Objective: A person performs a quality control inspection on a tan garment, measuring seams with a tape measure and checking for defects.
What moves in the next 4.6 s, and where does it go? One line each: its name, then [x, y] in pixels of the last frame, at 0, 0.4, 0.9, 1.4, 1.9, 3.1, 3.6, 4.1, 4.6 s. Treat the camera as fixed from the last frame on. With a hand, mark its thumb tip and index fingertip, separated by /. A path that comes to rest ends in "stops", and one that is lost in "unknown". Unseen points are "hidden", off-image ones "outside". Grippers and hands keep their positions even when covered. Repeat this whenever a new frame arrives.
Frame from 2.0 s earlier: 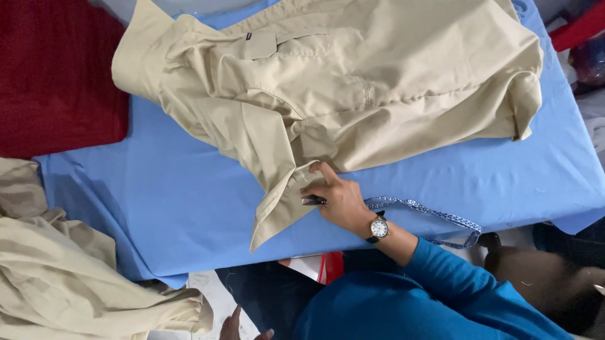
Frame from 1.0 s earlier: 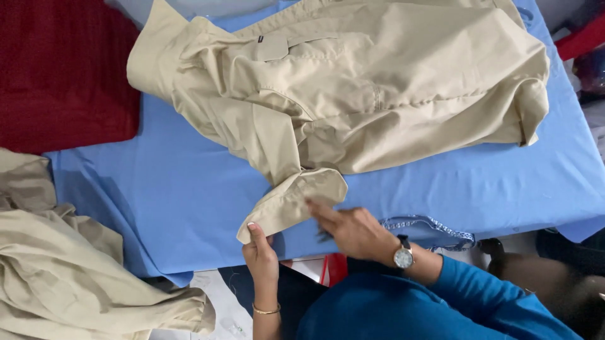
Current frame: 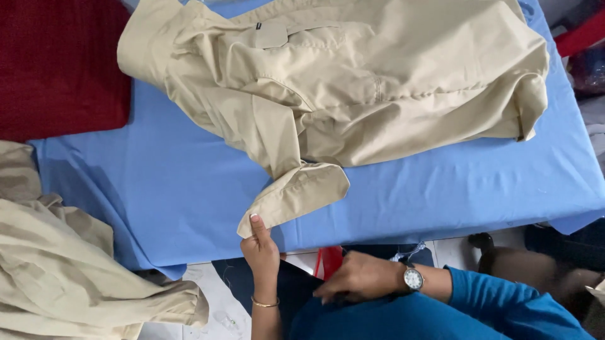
black thread snips with blue patterned lanyard: [337, 271] [346, 268] [321, 193] [343, 190] [337, 206] [333, 212] [335, 214] [339, 223] [345, 188]
left hand: [256, 218]/[265, 252] [284, 218]/[275, 211] [290, 219]/[287, 197] [263, 217]/[275, 194] [291, 218]/[289, 197] [289, 217]/[299, 200] [292, 218]/[300, 202] [296, 224]/[303, 207] [298, 233]/[301, 215]
right hand: [331, 300]/[315, 296] [327, 271]/[323, 274] [322, 191]/[286, 189] [336, 201]/[321, 191] [327, 220]/[323, 200] [325, 221]/[330, 210] [327, 220]/[332, 213] [317, 229]/[315, 220] [320, 196]/[312, 178]

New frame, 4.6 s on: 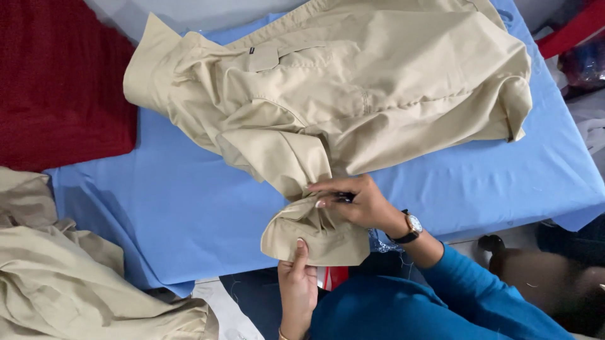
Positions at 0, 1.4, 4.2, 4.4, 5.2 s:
tan collared shirt: [331, 97] [327, 98] [347, 84] [351, 84] [357, 76]
black thread snips with blue patterned lanyard: [342, 196] [416, 209] [408, 69] [408, 71] [403, 79]
left hand: [300, 243]/[303, 225] [403, 330]/[421, 261] unknown
right hand: [319, 205]/[310, 189] [426, 212]/[402, 214] [389, 68]/[393, 82] [389, 69]/[403, 88] [388, 74]/[388, 87]

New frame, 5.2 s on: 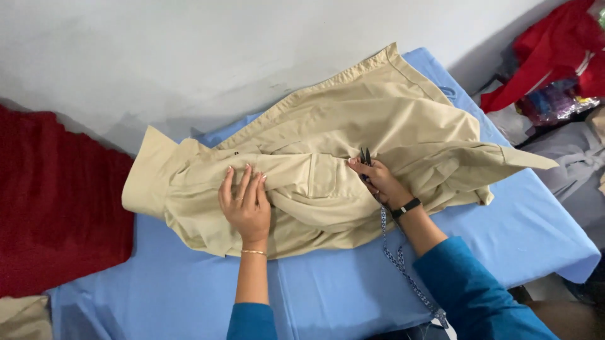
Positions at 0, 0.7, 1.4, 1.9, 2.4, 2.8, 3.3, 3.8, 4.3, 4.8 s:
tan collared shirt: [321, 170] [303, 167] [293, 162] [299, 163] [306, 163] [308, 167] [310, 165] stops
black thread snips with blue patterned lanyard: [365, 162] [375, 154] [253, 192] [294, 165] [342, 162] [343, 165] [328, 183] [324, 174] [317, 180] [313, 179]
left hand: [262, 176]/[261, 175] [238, 195]/[240, 195] [239, 196]/[241, 197] [204, 236]/[218, 232] unknown
right hand: [350, 160]/[353, 170] [359, 148]/[359, 149] [256, 195]/[262, 191] [277, 170]/[292, 166] [328, 173]/[333, 165] [330, 180]/[327, 172] [316, 202]/[315, 197] [312, 189]/[314, 195] [306, 191]/[311, 197] [304, 189]/[314, 196]

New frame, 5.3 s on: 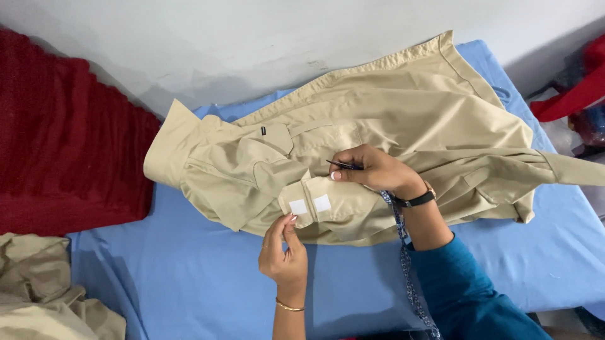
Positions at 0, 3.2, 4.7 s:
tan collared shirt: [340, 145] [340, 152] [353, 169]
black thread snips with blue patterned lanyard: [344, 165] [366, 207] outside
left hand: [288, 220]/[289, 218] [312, 243]/[295, 220] [293, 247]/[293, 249]
right hand: [331, 175]/[337, 182] [388, 211]/[354, 179] [580, 213]/[586, 205]

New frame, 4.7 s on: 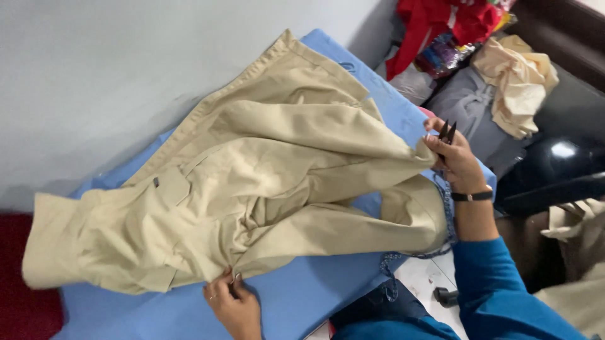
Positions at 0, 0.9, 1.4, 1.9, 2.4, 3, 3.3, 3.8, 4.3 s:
tan collared shirt: [251, 179] [243, 193] [252, 193] [254, 196] [262, 207] [255, 208] [253, 216] [248, 221] [253, 227]
black thread snips with blue patterned lanyard: [446, 137] [232, 176] [296, 300] [271, 238] outside [251, 251] [255, 256] [262, 271] [273, 291]
left hand: [233, 276]/[234, 278] [224, 286]/[236, 296] [162, 298]/[162, 289] [187, 307]/[180, 299] outside/[156, 321] outside [234, 289]/[229, 277] [249, 293]/[243, 292] [228, 309]/[236, 314]
right hand: [426, 137]/[428, 130] [223, 194]/[219, 166] [304, 291]/[295, 291] [262, 265]/[251, 247] outside [242, 259]/[235, 257] [246, 276]/[249, 280] [246, 290]/[244, 292] [256, 302]/[254, 304]

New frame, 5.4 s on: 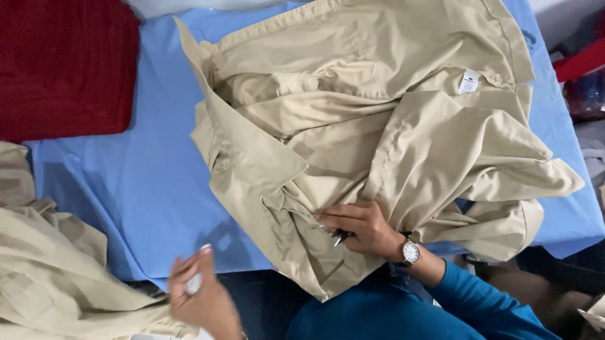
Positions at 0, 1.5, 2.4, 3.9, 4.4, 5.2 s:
tan collared shirt: [364, 142] [345, 130] [343, 141] [351, 143] [349, 146] [359, 137]
black thread snips with blue patterned lanyard: [340, 236] [370, 180] [409, 227] [478, 211] [468, 194] hidden
left hand: [204, 249]/[202, 260] [338, 236]/[327, 202] [315, 261]/[316, 257] [225, 189]/[223, 198] [280, 203]/[264, 179] [321, 234]/[303, 258]
right hand: [340, 217]/[318, 220] [345, 184]/[344, 156] [389, 231]/[398, 225] [469, 216]/[478, 194] [449, 189]/[458, 181] [494, 159]/[527, 137]

